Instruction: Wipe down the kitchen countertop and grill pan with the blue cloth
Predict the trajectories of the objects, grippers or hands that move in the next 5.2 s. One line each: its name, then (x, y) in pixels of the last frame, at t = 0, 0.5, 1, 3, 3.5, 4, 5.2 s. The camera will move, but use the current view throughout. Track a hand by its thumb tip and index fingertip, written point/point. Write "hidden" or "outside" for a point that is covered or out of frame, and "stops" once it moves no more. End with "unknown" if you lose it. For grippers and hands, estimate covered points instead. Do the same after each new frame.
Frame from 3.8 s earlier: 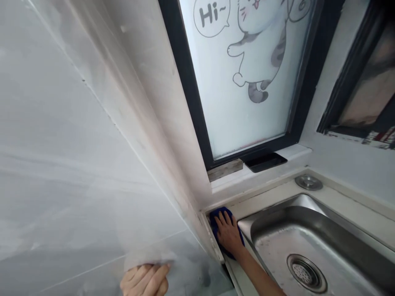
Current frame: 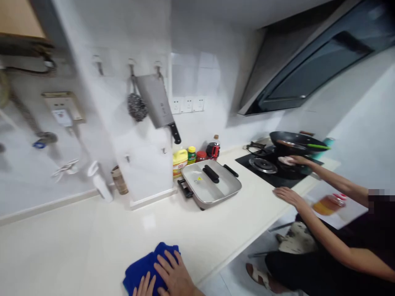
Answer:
blue cloth: (152, 270) (186, 226) (176, 246) (224, 221) (241, 210) (242, 220) (191, 254)
right hand: outside/(153, 265) (191, 240)/(191, 224) (176, 247)/(181, 231) (227, 220)/(227, 208) (242, 207)/(241, 198) (243, 219)/(243, 209) (182, 256)/(189, 237)

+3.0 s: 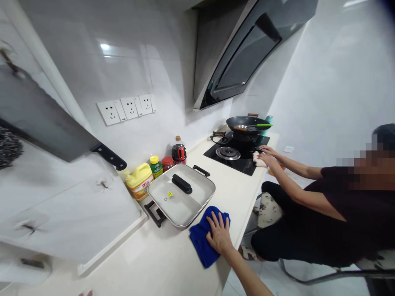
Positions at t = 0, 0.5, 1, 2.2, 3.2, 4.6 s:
blue cloth: (208, 236) (221, 212) (225, 225) outside (138, 256) outside
right hand: (210, 233)/(207, 218) (221, 210)/(217, 199) (225, 224)/(222, 211) outside/(173, 281) (131, 254)/(141, 237) (150, 293)/(146, 275)

